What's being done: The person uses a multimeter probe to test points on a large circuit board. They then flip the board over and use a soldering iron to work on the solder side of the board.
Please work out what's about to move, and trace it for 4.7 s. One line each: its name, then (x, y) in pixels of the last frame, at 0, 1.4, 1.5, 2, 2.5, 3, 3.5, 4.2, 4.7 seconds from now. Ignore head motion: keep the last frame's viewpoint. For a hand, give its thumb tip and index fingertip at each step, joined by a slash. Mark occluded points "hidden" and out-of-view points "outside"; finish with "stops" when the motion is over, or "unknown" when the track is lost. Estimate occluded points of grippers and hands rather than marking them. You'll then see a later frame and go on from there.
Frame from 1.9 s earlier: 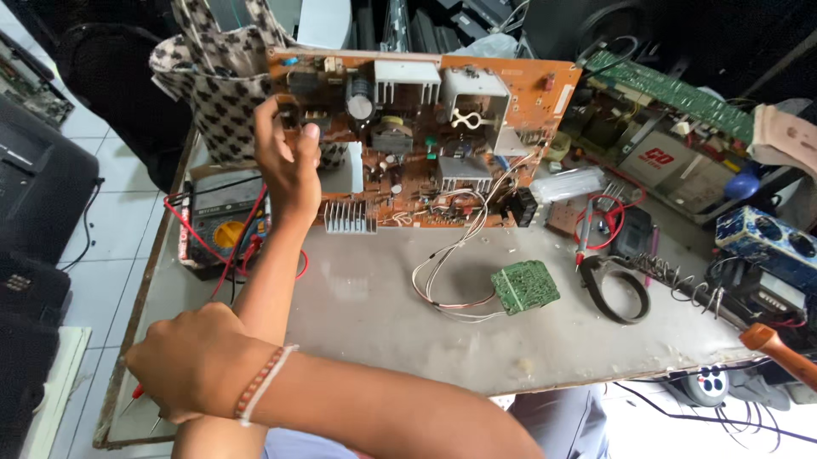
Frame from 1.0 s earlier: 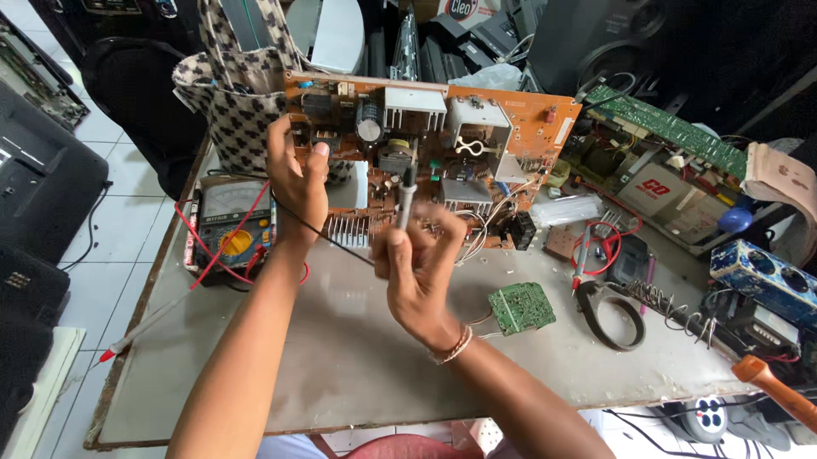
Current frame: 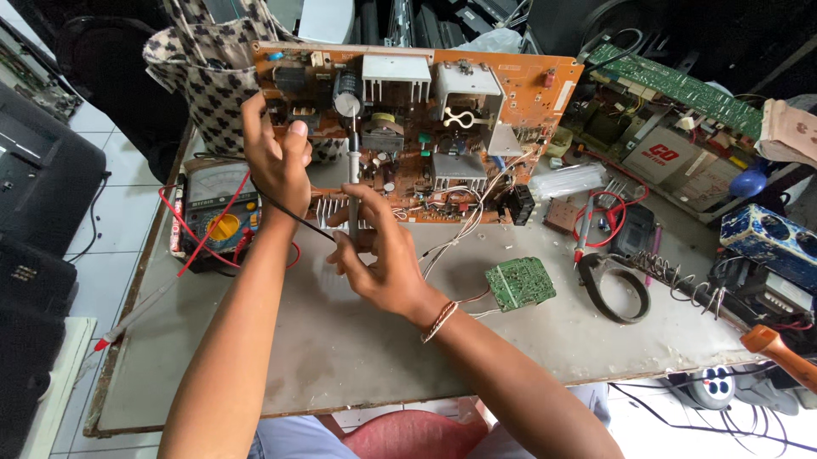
multimeter probe with black lead: (354, 181) (350, 266) (350, 260) (363, 248) (384, 223) (365, 246) (365, 232) (336, 229) (321, 238)
right hand: (344, 238)/(348, 186) (310, 286)/(335, 272) (312, 276)/(339, 263) (329, 270)/(343, 262) (349, 235)/(367, 231) (320, 264)/(347, 268) (327, 273)/(343, 238) (322, 269)/(325, 237) (302, 277)/(297, 236)

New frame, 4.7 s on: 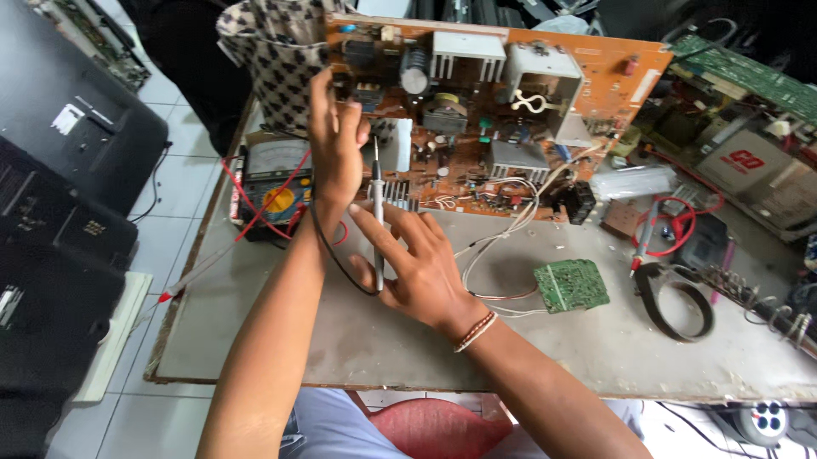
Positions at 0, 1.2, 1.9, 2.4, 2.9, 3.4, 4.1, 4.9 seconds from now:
multimeter probe with black lead: (378, 217) (377, 245) (384, 224) (387, 200) (385, 173) (468, 176) (395, 207) (441, 201)
left hand: (354, 103)/(344, 72) (368, 108)/(349, 72) (373, 108)/(345, 71) stops
right hand: (355, 254)/(356, 212) (380, 254)/(366, 245) (365, 252)/(373, 237) (379, 237)/(374, 211) (381, 226)/(372, 188) (423, 211)/(450, 177) (375, 255)/(377, 235) (392, 244)/(422, 207)

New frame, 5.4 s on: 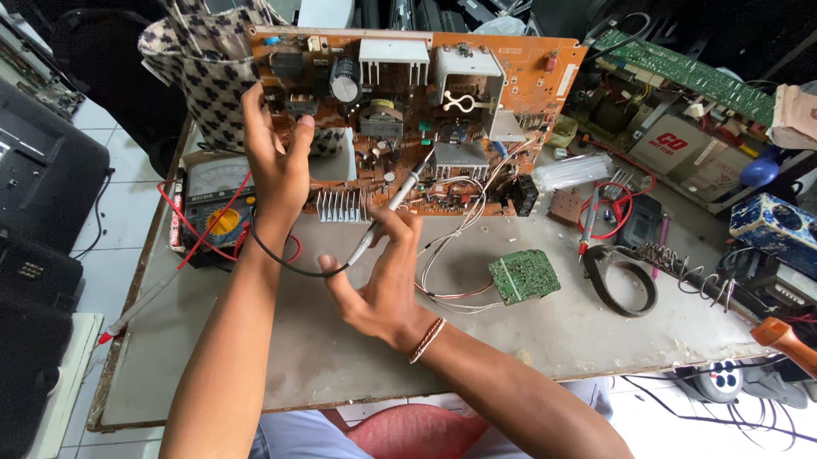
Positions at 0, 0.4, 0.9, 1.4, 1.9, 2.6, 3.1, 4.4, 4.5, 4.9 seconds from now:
multimeter probe with black lead: (389, 210) (394, 212) (403, 201) (338, 254) (323, 267) (409, 182) (402, 190) (364, 177) (365, 175) (356, 178)
right hand: (328, 256)/(371, 207) (333, 256)/(378, 213) (343, 249)/(386, 205) (317, 266)/(326, 255) (314, 268)/(317, 248) (393, 207)/(390, 206) (390, 218)/(388, 221) (356, 230)/(347, 204) (355, 231)/(345, 199) (348, 233)/(336, 196)

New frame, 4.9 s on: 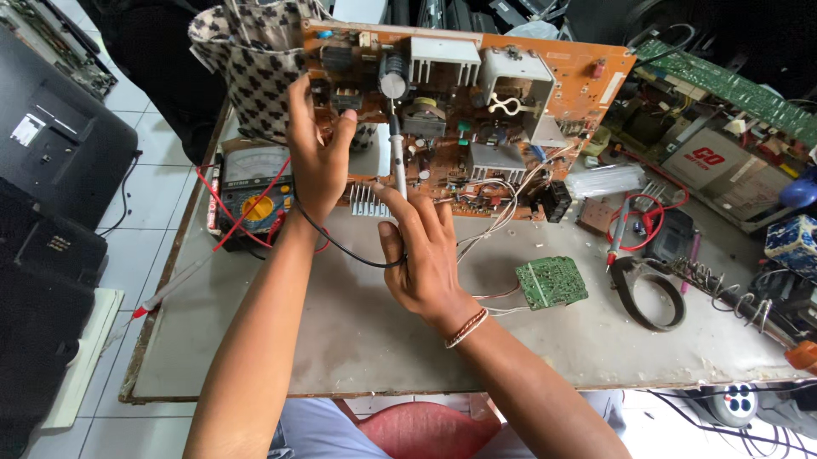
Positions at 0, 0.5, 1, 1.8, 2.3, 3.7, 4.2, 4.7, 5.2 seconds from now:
large circuit board: (453, 122) (463, 142) (460, 124) (458, 120) (458, 121) (454, 131) (460, 150) (458, 186) (443, 220)
multimeter probe with black lead: (398, 172) (372, 187) (392, 180) (390, 186) (389, 186) hidden (409, 362) (409, 362) hidden
left hand: (348, 111)/(325, 80) (352, 138)/(320, 97) (351, 112)/(329, 77) (351, 108)/(330, 72) (352, 106)/(333, 73) (391, 122)/(333, 112) (385, 148)/(332, 125) (326, 314)/(313, 237) (208, 376)/(214, 395)
right hand: (387, 225)/(378, 189) (368, 253)/(361, 218) (373, 239)/(379, 202) (379, 232)/(376, 200) (376, 236)/(373, 203) (386, 383)/(380, 350) (496, 207)/(554, 130) (509, 193)/(510, 157) (506, 273)/(478, 249)

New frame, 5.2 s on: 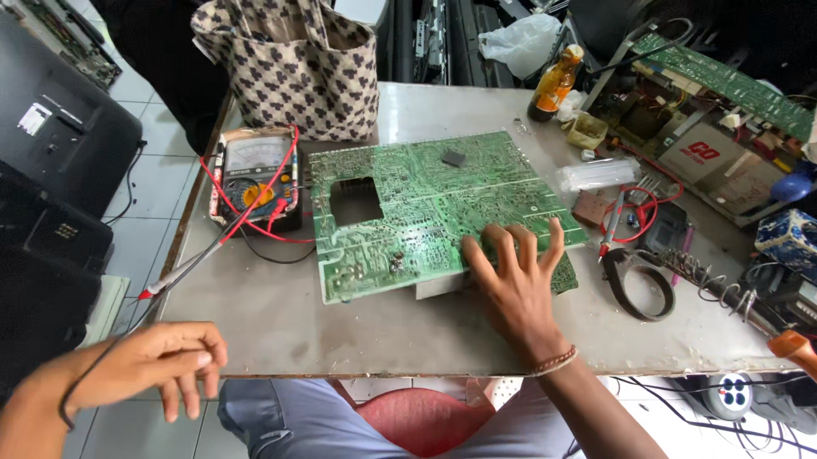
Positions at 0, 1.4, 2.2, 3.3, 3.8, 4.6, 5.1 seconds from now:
large circuit board: (437, 210) (439, 244) (439, 260) (424, 222) (426, 220) (434, 218) (434, 218)
small green circuit board: (563, 274) (563, 274) (563, 274) (563, 274) (563, 274) (563, 274) (612, 268)
orange-handled soldering iron: (784, 344) (784, 344) (784, 344) (784, 344) outside hidden hidden
left hand: (210, 357)/(215, 376) (346, 339)/(331, 297) (401, 419)/(403, 384) (454, 337)/(432, 321) (457, 336)/(433, 316) (487, 324)/(457, 309) (580, 283)/(602, 240)
right hand: (497, 263)/(470, 239) (497, 315)/(478, 287) (555, 293)/(530, 260) (651, 347)/(655, 359) outside unknown

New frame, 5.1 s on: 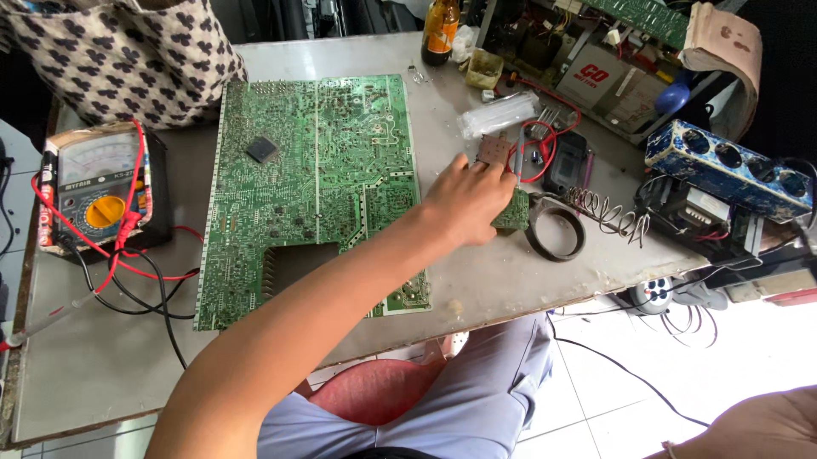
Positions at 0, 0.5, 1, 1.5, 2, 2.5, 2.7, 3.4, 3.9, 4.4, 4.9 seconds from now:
large circuit board: (314, 194) (314, 194) (314, 194) (312, 202) (309, 193) (300, 197) stops
small green circuit board: (513, 210) (429, 130) stops
orange-handled soldering iron: hidden (724, 321) (477, 194) (440, 154) (457, 172) (461, 166) (458, 159) (448, 150) (452, 148) (456, 145) (456, 152)
left hand: (489, 231)/(503, 183) (400, 179)/(369, 107) (303, 352)/(270, 267) (301, 335)/(272, 314) (288, 319)/(262, 296) (285, 325)/(262, 303) (272, 301)/(253, 268) (273, 165)/(259, 141) (264, 164)/(258, 155) (252, 172)/(252, 161) (378, 419)/(405, 410)

